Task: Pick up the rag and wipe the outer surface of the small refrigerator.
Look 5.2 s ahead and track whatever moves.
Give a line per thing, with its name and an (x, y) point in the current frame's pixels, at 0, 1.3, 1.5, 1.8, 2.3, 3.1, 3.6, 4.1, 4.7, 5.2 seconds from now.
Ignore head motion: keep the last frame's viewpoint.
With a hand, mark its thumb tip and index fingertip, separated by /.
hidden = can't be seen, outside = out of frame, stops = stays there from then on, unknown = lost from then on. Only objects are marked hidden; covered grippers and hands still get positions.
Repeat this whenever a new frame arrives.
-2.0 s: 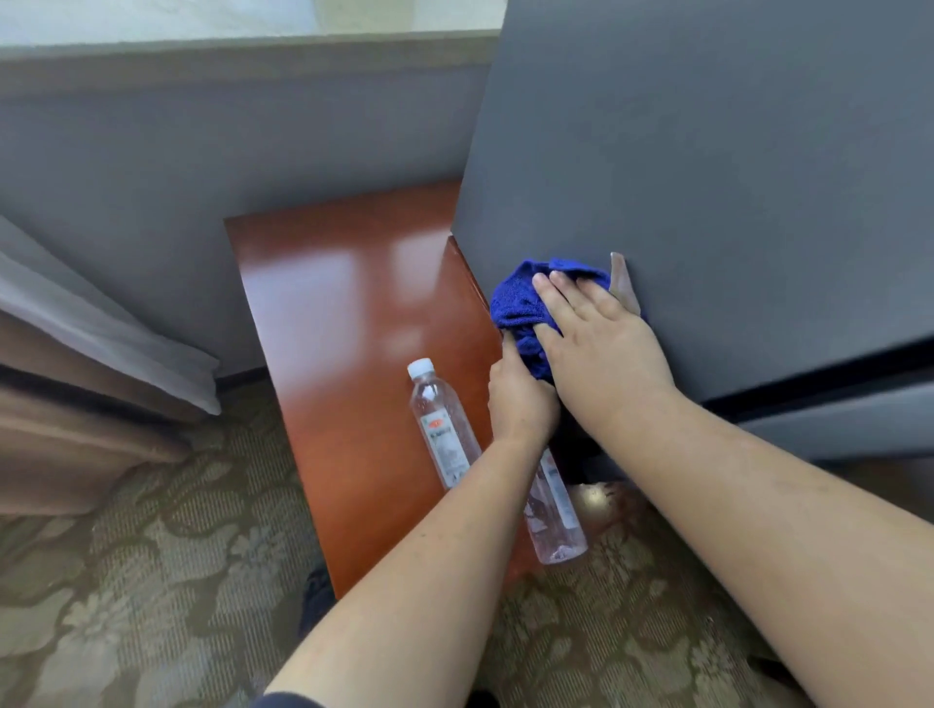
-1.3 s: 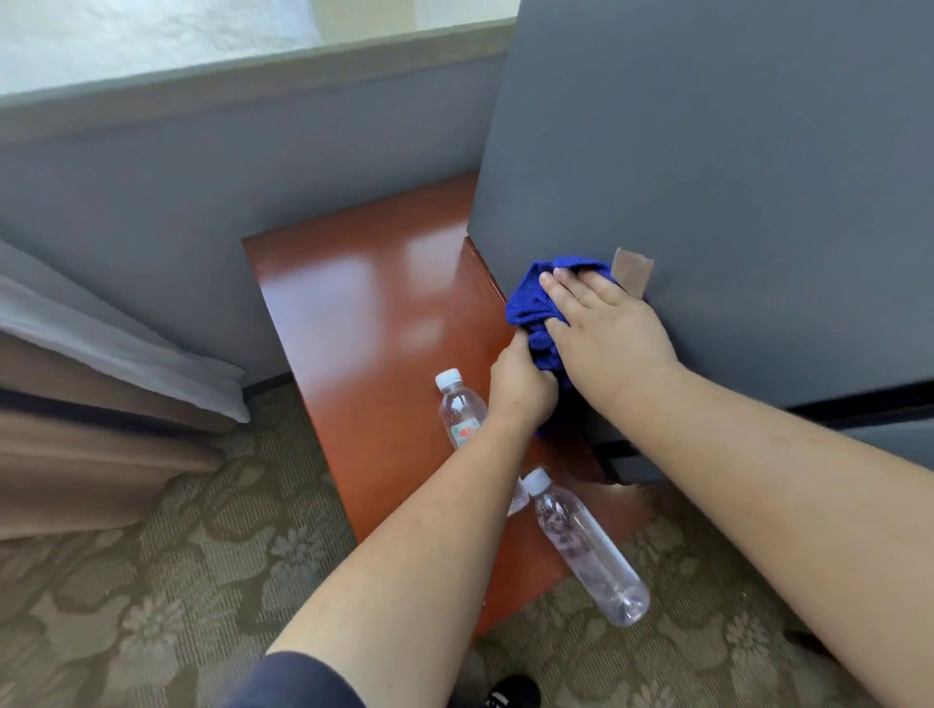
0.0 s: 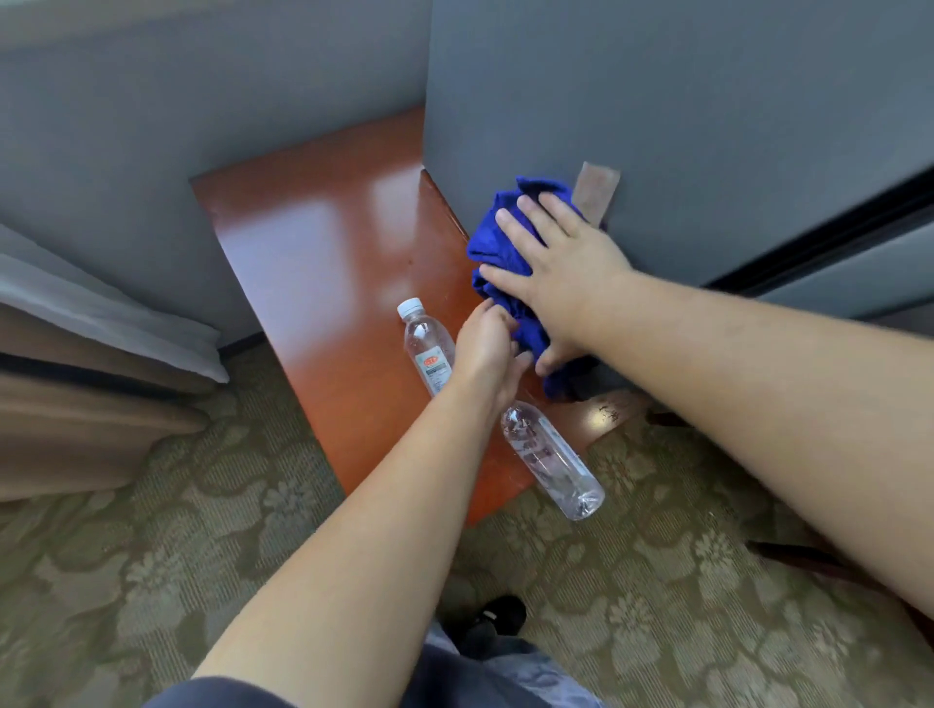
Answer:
blue cloth rag: (514, 255) (523, 285) (540, 311) (606, 333) outside (484, 134) (430, 160) (414, 44) outside outside
clear plastic bottle: (552, 460) (466, 323) (459, 314) (462, 328) stops
clear plastic bottle: (433, 362) (396, 314) (403, 319) stops
left hand: (514, 337)/(524, 305) (459, 349)/(495, 326) (485, 354)/(508, 338) (596, 373)/(620, 363) outside (494, 180)/(494, 153) (439, 190)/(437, 175) (429, 86)/(433, 63) outside outside
right hand: (540, 359)/(488, 260) (532, 310)/(520, 290) (559, 340)/(542, 320) (629, 368)/(606, 341) outside (491, 188)/(479, 151) (438, 192)/(429, 162) (427, 75)/(419, 41) outside outside

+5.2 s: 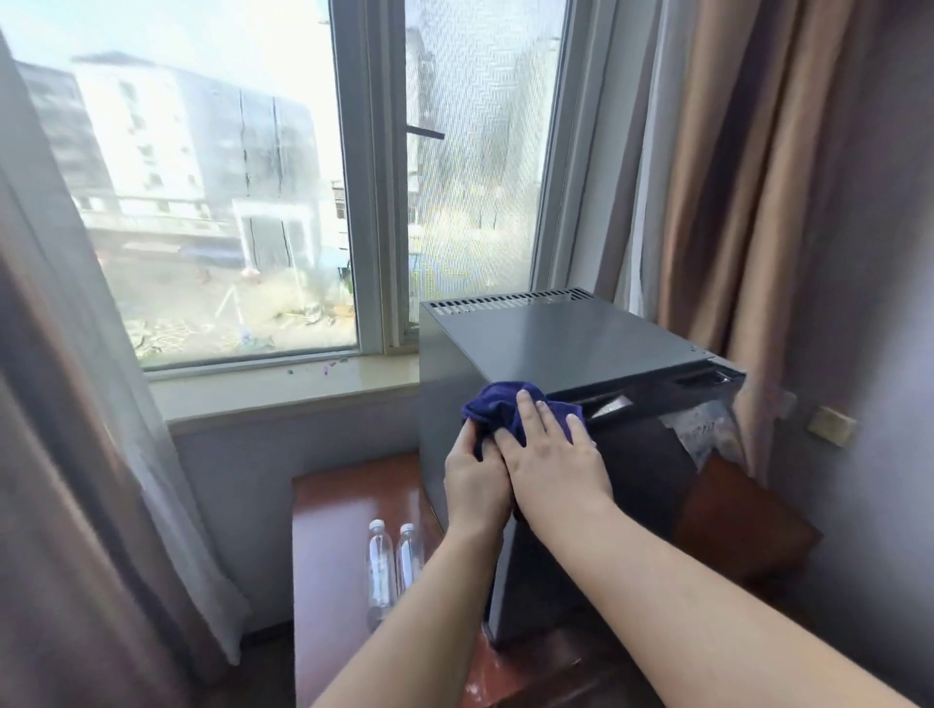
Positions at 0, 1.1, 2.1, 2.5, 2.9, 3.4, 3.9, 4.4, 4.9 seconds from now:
blue cloth rag: (511, 412) (428, 330) (529, 440) (490, 518) (482, 600) (512, 604) (640, 451) (698, 439) (685, 463)
left hand: (495, 438)/(504, 412) (407, 310)/(418, 309) (498, 444)/(504, 420) (499, 553)/(501, 529) (482, 634)/(489, 608) (524, 629)/(511, 609) (652, 477)/(627, 455) (695, 452)/(685, 430) (678, 483)/(664, 468)
right hand: (519, 466)/(494, 406) (417, 342)/(409, 300) (524, 469)/(493, 424) (518, 543)/(493, 521) (503, 630)/(477, 596) (562, 640)/(523, 608) (674, 498)/(656, 442) (691, 481)/(704, 448) (687, 486)/(686, 461)

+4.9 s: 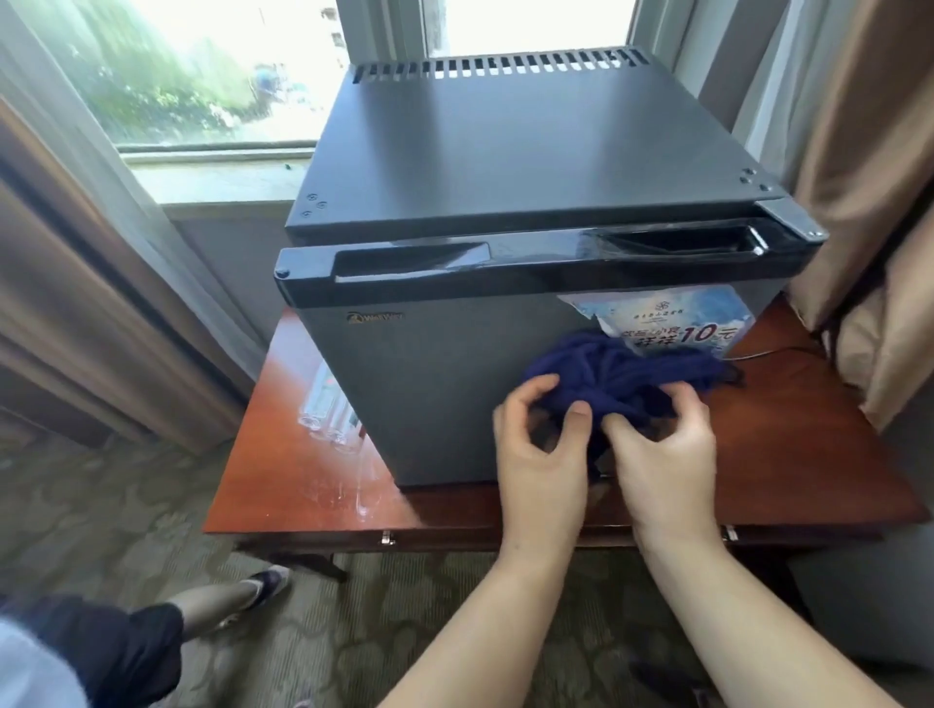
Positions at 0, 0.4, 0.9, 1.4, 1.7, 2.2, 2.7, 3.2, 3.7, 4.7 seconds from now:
blue cloth rag: (613, 380) (464, 340) (397, 368) (434, 475) (456, 481) (643, 452) (728, 369) (802, 174) (667, 254) (654, 230)
left hand: (576, 406)/(560, 377) (413, 384)/(380, 344) (355, 393)/(339, 376) (411, 482)/(399, 479) (434, 488)/(427, 484) (612, 464)/(611, 455) (674, 387)/(662, 383) (742, 196)/(752, 91) (664, 214)/(627, 101) (667, 77)/(629, 41)
right hand: (605, 413)/(630, 376) (445, 369)/(465, 330) (384, 392)/(395, 363) (424, 480)/(437, 473) (447, 487)/(466, 488) (644, 456)/(660, 437) (747, 381)/(748, 351) (798, 172)/(805, 105) (661, 151)/(650, 126) (635, 93)/(628, 45)

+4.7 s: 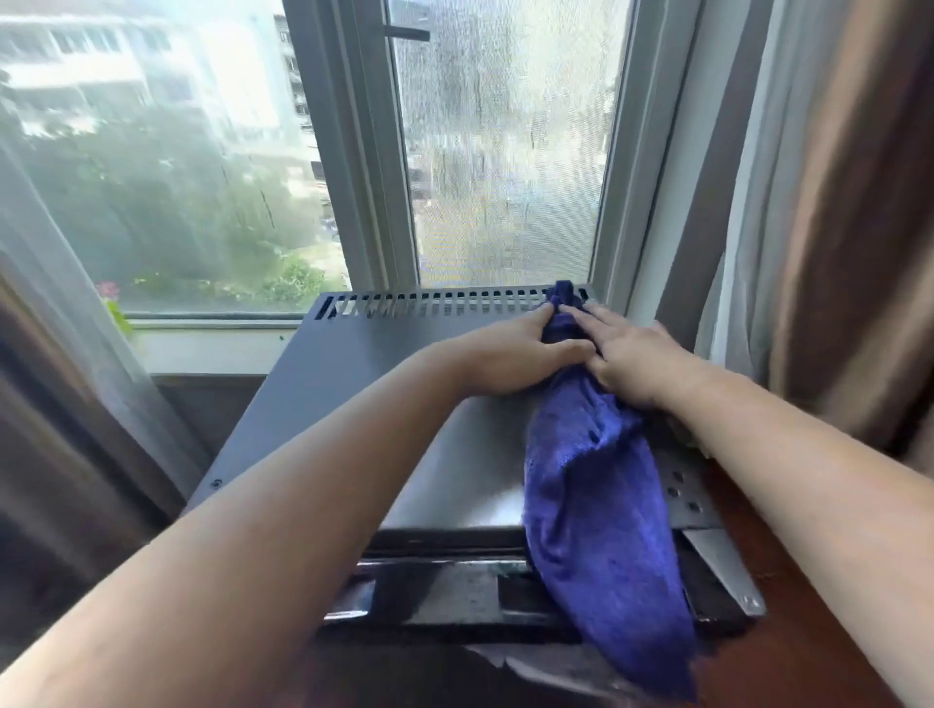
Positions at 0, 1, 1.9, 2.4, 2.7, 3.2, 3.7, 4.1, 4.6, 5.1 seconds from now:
blue cloth rag: (598, 489) (506, 375) (360, 410) (622, 480) (662, 488) (645, 392) (603, 320) (606, 311) (638, 360) (567, 453)
left hand: (590, 358)/(561, 307) (438, 341)/(461, 314) (290, 418)/(345, 383) (608, 590)/(575, 425) (653, 530)/(645, 426) (639, 391)/(646, 346) (604, 309)/(605, 281) (609, 297)/(608, 273) (637, 368)/(628, 322) (512, 501)/(520, 427)
right hand: (572, 348)/(565, 301) (451, 360)/(466, 314) (311, 453)/(361, 380) (615, 516)/(615, 431) (678, 505)/(664, 442) (664, 391)/(662, 371) (618, 312)/(609, 303) (613, 303)/(605, 294) (651, 369)/(644, 355) (521, 490)/(517, 428)

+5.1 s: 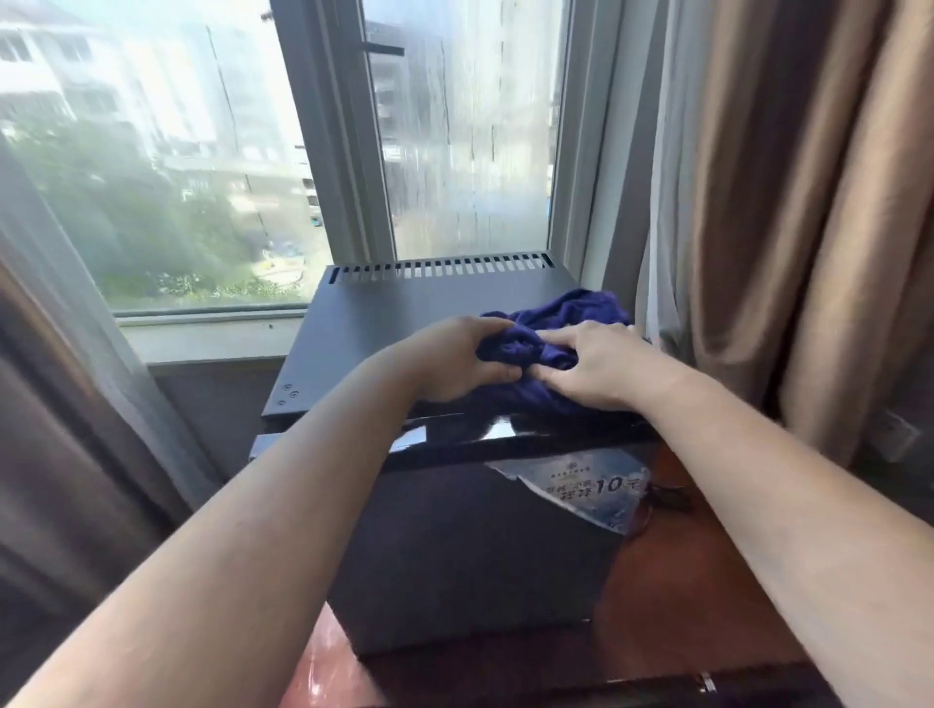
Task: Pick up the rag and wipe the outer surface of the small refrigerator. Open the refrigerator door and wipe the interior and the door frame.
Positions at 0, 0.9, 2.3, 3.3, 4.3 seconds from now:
blue cloth rag: (547, 339) (382, 305) (317, 381) (294, 663) outside
dark gray mini fridge door: (474, 533) (474, 533) (474, 533) (442, 546) outside
left hand: (513, 372)/(512, 331) (344, 292)/(351, 279) (291, 393)/(313, 353) (256, 530)/(277, 453) outside/(485, 636)
right hand: (519, 362)/(511, 331) (351, 290)/(350, 274) (304, 388)/(329, 357) (295, 623)/(345, 594) outside

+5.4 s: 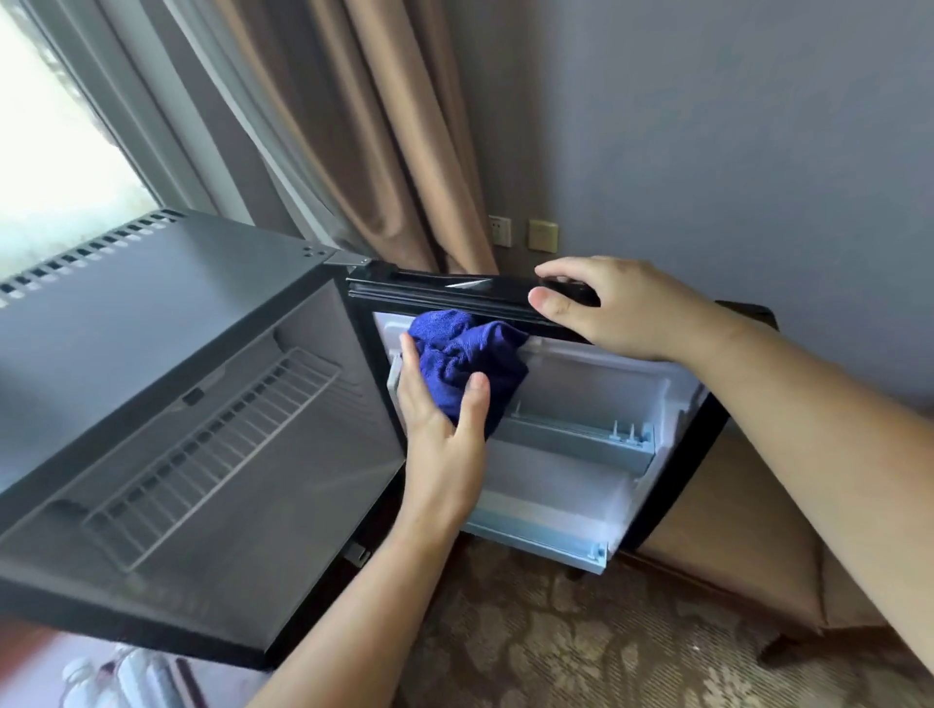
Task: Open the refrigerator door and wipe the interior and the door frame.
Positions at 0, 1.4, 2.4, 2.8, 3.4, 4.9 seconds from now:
blue cloth rag: (464, 365) (512, 366) (568, 367) (442, 370) (714, 425) (776, 453)
dark gray mini fridge door: (547, 423) (569, 414) (561, 415) (565, 422) (562, 404) (584, 434)
left hand: (479, 377)/(409, 335) (487, 391)/(490, 342) (526, 354)/(523, 294) (441, 337)/(448, 299) (692, 380)/(714, 314) (766, 415)/(748, 340)
right hand: (536, 292)/(535, 270) (611, 260)/(604, 287) (619, 244)/(601, 270) (618, 248)/(609, 296) (671, 216)/(611, 280) (707, 215)/(637, 276)

